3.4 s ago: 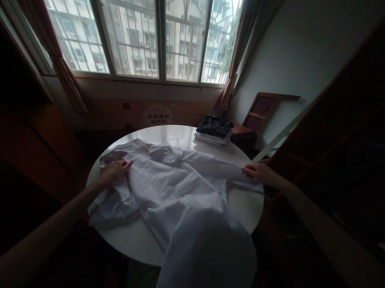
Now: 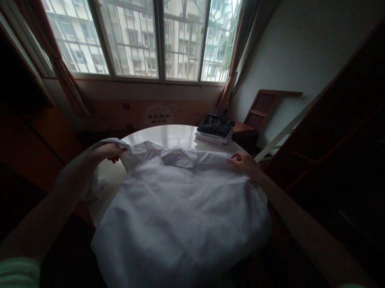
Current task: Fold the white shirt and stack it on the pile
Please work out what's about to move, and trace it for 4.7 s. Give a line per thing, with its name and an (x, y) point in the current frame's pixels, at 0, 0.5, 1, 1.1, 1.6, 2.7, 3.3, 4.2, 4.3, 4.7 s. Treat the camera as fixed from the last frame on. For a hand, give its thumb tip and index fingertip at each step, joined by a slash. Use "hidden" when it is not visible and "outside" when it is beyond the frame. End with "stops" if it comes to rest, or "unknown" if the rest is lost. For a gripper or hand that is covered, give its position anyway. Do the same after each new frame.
white shirt: (183, 208) (181, 205) (184, 201) (183, 202) (182, 200) (180, 202) (180, 200) (181, 201) (181, 200) (184, 198)
left hand: (129, 147)/(123, 149) (114, 156)/(110, 160) (149, 151)/(148, 147) (154, 152)/(152, 145) (151, 154)/(149, 148) (142, 153)/(142, 153) (149, 152)/(146, 148) (151, 150)/(146, 147) (148, 150)/(143, 147) (151, 147)/(146, 145)
right hand: (228, 161)/(231, 160) (202, 147)/(202, 147) (214, 151)/(216, 144) (224, 155)/(225, 151) (233, 155)/(233, 155) (228, 160)/(225, 158) (213, 153)/(222, 153) (215, 153)/(218, 150) (218, 153)/(220, 151) (219, 151)/(221, 150)

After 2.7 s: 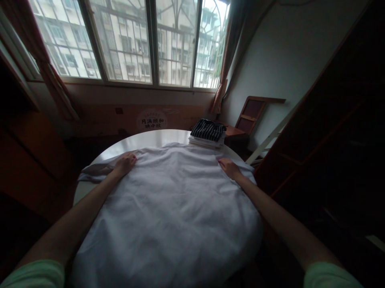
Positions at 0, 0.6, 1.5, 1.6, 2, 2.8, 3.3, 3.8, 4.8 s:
white shirt: (174, 208) (175, 205) (176, 206) (176, 206) (179, 203) (181, 195) (181, 192) (176, 198) (176, 203)
left hand: (135, 158)/(135, 158) (143, 157)/(139, 153) (144, 155)/(139, 151) (141, 155)/(136, 152) (144, 152)/(139, 150) (169, 145)/(167, 144) (170, 140)/(167, 141) (173, 151)/(173, 150) (124, 149)/(122, 149)
right hand: (221, 163)/(218, 161) (207, 156)/(215, 156) (209, 156)/(212, 154) (212, 156)/(213, 154) (212, 155)/(215, 153) (186, 141)/(189, 146) (188, 141)/(187, 142) (177, 152)/(176, 151) (233, 152)/(233, 152)

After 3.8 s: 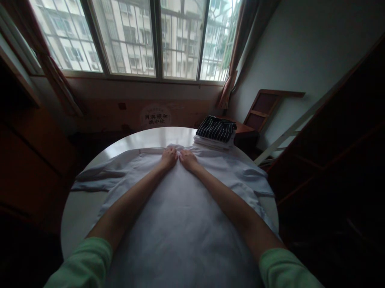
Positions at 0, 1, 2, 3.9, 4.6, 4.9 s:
white shirt: (179, 208) (179, 216) (179, 218) (178, 222) (177, 220) (176, 219)
left hand: (176, 155)/(177, 152) (121, 153)/(120, 152) (135, 171)/(132, 163) (85, 140)/(79, 139) (141, 163)/(135, 156) (142, 162)/(138, 155)
right hand: (181, 156)/(180, 154) (246, 157)/(246, 157) (230, 179)/(232, 170) (253, 181)/(251, 176) (229, 184)/(228, 175) (219, 170)/(221, 165)

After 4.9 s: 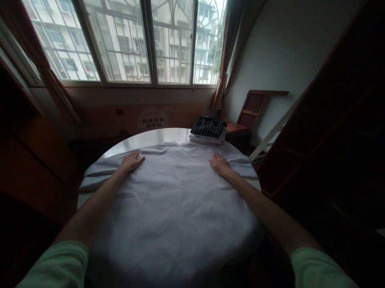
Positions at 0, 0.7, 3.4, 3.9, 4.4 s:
left hand: (144, 157)/(140, 152) (138, 160)/(138, 160) (150, 176)/(153, 169) (142, 169)/(140, 162) (143, 169)/(142, 161)
right hand: (211, 160)/(213, 156) (214, 170)/(213, 163) (215, 170)/(214, 167) (246, 152)/(234, 157) (255, 179)/(252, 180)

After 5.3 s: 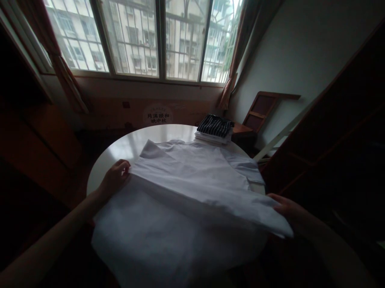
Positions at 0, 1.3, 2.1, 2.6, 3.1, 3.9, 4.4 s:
left hand: (128, 173)/(129, 171) (127, 173)/(138, 165) unknown

